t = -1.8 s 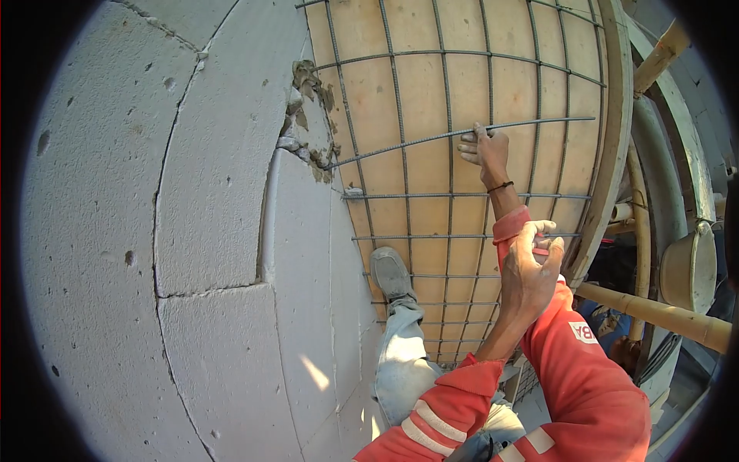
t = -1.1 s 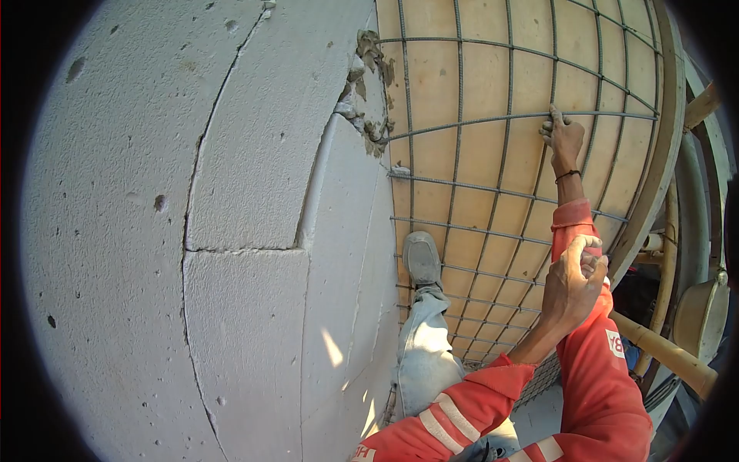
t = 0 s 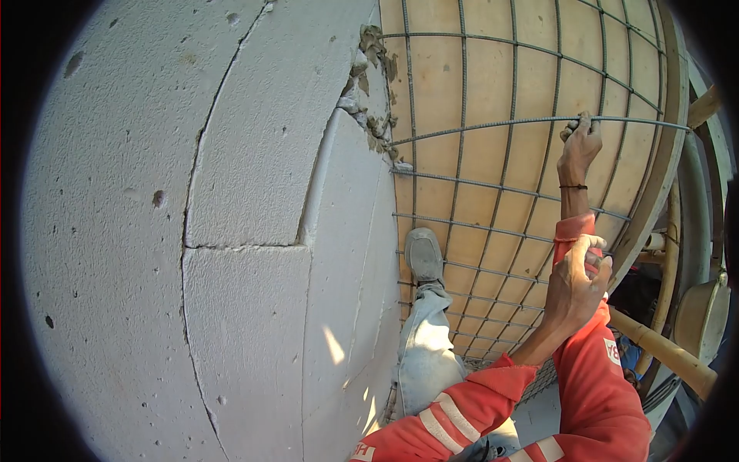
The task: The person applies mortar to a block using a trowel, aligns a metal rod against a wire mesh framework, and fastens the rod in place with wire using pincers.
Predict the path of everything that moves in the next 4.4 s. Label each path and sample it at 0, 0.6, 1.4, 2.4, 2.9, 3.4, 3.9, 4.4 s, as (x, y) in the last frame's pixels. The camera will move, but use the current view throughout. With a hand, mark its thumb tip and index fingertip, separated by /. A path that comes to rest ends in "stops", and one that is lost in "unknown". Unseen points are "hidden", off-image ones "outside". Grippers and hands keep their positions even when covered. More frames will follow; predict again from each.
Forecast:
ribbed steel rod: (550, 119) (552, 136) (535, 137) (525, 171) (539, 146) (541, 132) (531, 175) (534, 158)
left hand: (607, 254)/(599, 243) (601, 254)/(592, 240) (595, 250)/(588, 236) (602, 266)/(593, 250) (607, 264)/(598, 252) (600, 251)/(592, 238) (608, 262)/(598, 247) (540, 225)/(524, 191)
right hand: (584, 109)/(576, 115) (584, 141)/(575, 144) (572, 133)/(566, 139) (556, 178)/(550, 179) (566, 144)/(561, 148) (572, 131)/(566, 134) (568, 181)/(561, 182) (563, 159)/(556, 159)

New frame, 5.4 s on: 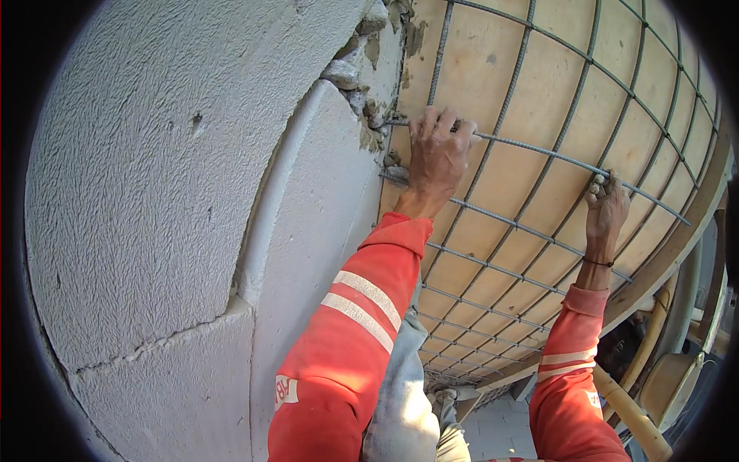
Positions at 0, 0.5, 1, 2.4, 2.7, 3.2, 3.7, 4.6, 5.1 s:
ribbed steel rod: (557, 155) (555, 154) (583, 155) (577, 167) (604, 177) (605, 180) (524, 220) (527, 217) (585, 160)
left hand: (475, 135)/(470, 125) (473, 141)/(476, 131) (528, 121)/(522, 87) (509, 133)/(517, 101) (514, 133)/(524, 102) (507, 136)/(521, 103) (493, 123)/(499, 95) (491, 118)/(496, 92) (514, 136)/(524, 107)
right hand: (614, 168)/(609, 172) (616, 164)/(605, 170) (614, 155)/(600, 173) (668, 204)/(672, 205) (658, 193)/(665, 197) (660, 197)/(669, 199) (584, 381)/(590, 381) outside outside

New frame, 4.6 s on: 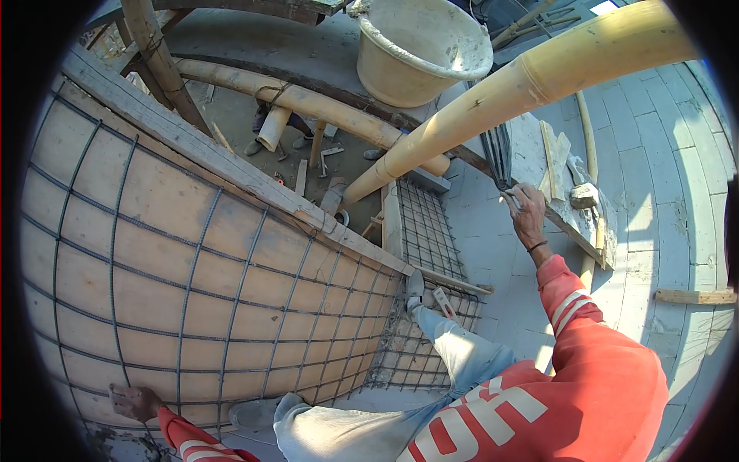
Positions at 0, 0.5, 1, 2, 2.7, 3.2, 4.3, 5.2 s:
ribbed steel rod: (185, 318) (123, 289) (134, 287) (139, 292) (146, 291) (140, 303) (148, 313) (148, 313)
thin tie wire: hidden hidden hidden hidden hidden hidden (159, 336) (176, 318)
left hand: (122, 386)/(107, 381) (124, 389)/(106, 384) (125, 391)/(109, 388) (127, 389)/(108, 387) (128, 386)/(109, 382) (120, 394)/(105, 398) (151, 338)/(155, 320) (125, 351)/(114, 347)
right hand: (506, 194)/(512, 191) (476, 272)/(479, 267) (406, 302)/(402, 300) (159, 322)/(157, 311) (129, 318)/(126, 310) (127, 305)/(128, 290) (168, 341)/(162, 324) (186, 318)/(183, 312)

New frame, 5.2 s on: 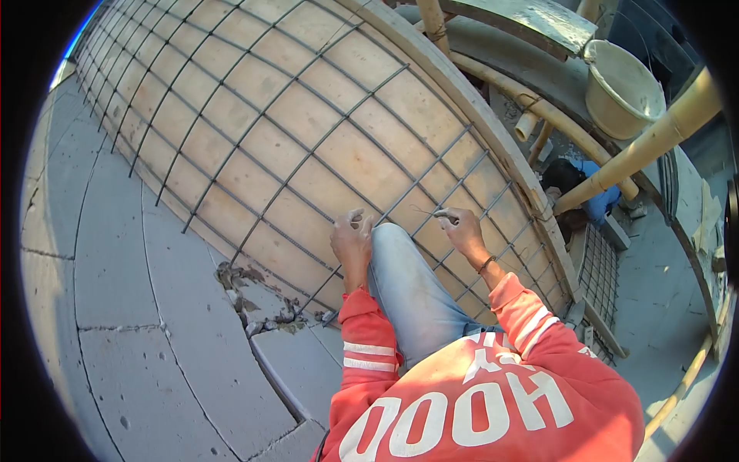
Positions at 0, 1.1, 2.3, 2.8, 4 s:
ribbed steel rod: (385, 216) (370, 197) (353, 214) (360, 200) (356, 203)
thin tie wire: (430, 214) (400, 207) (364, 197) (358, 202) (348, 192)
left hand: (369, 214)/(356, 209) (365, 208)/(347, 190) (353, 201)/(342, 197) (351, 199)/(343, 192) (353, 198)/(339, 183)
right hand: (440, 216)/(437, 213) (388, 202)/(389, 199) (359, 193)/(361, 195) (357, 195)/(363, 197) (351, 193)/(350, 188)

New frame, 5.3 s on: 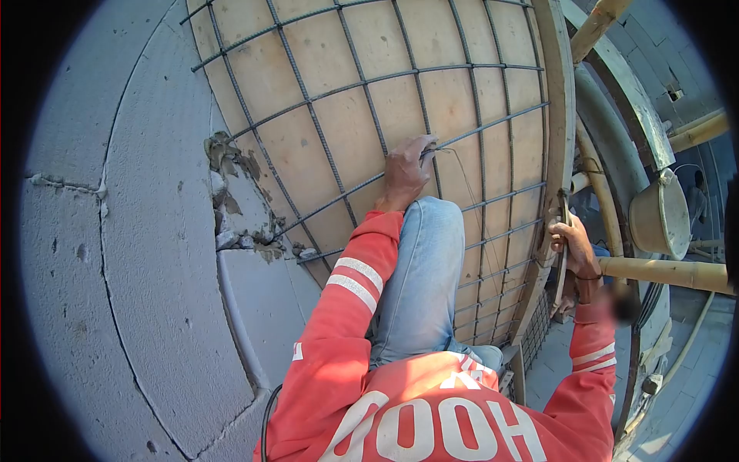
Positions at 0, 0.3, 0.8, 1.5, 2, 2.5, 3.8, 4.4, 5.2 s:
long steel pincers: (563, 245) (506, 175) (489, 158) (486, 174) (469, 202) (464, 202) (479, 179) (477, 173) (465, 199)
thin tie wire: (462, 171) (458, 166) (451, 172) (452, 187) (480, 148) hidden hidden hidden hidden
right hand: (555, 222)/(553, 215) (512, 187)/(504, 167) (467, 152)/(466, 133) (474, 170)/(476, 160) (452, 202)/(461, 196) (470, 206)/(477, 199) (490, 191)/(497, 186) (499, 188)/(497, 182) (465, 212)/(470, 197)

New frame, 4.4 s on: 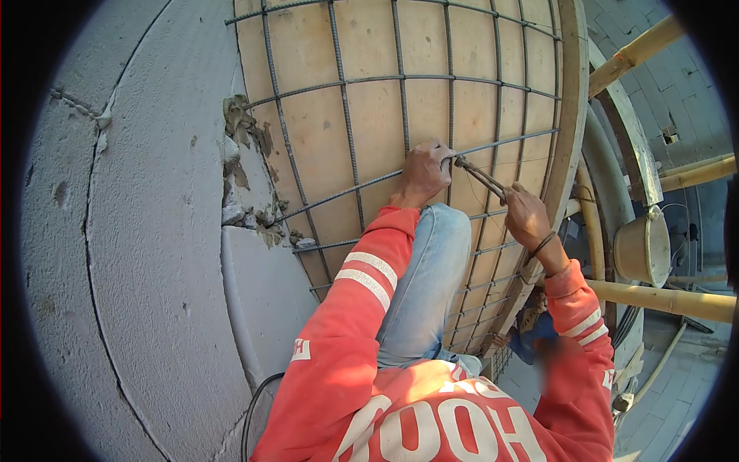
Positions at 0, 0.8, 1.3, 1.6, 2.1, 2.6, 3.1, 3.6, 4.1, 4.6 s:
long steel pincers: (491, 185) (480, 208) (490, 188) (480, 202) (481, 208) (480, 211) (481, 222) (445, 212) (464, 219) (465, 216)
ribbed steel rod: hidden hidden hidden hidden hidden hidden hidden hidden (571, 252) (684, 238)
left hand: (447, 152)/(452, 149) (447, 154)/(454, 150) (445, 154)/(451, 151) (446, 153)/(452, 149) (448, 155)/(456, 150) (453, 160)/(460, 154) (477, 167)/(458, 146) (468, 180)/(459, 157) stops
right hand: (510, 202)/(508, 197) (478, 220)/(485, 207) (498, 209)/(513, 196) (481, 217)/(490, 223) (472, 230)/(475, 221) (479, 238)/(484, 247) (486, 235)/(468, 234) (556, 288)/(561, 284) (568, 247)/(567, 248) (679, 237)/(677, 232)

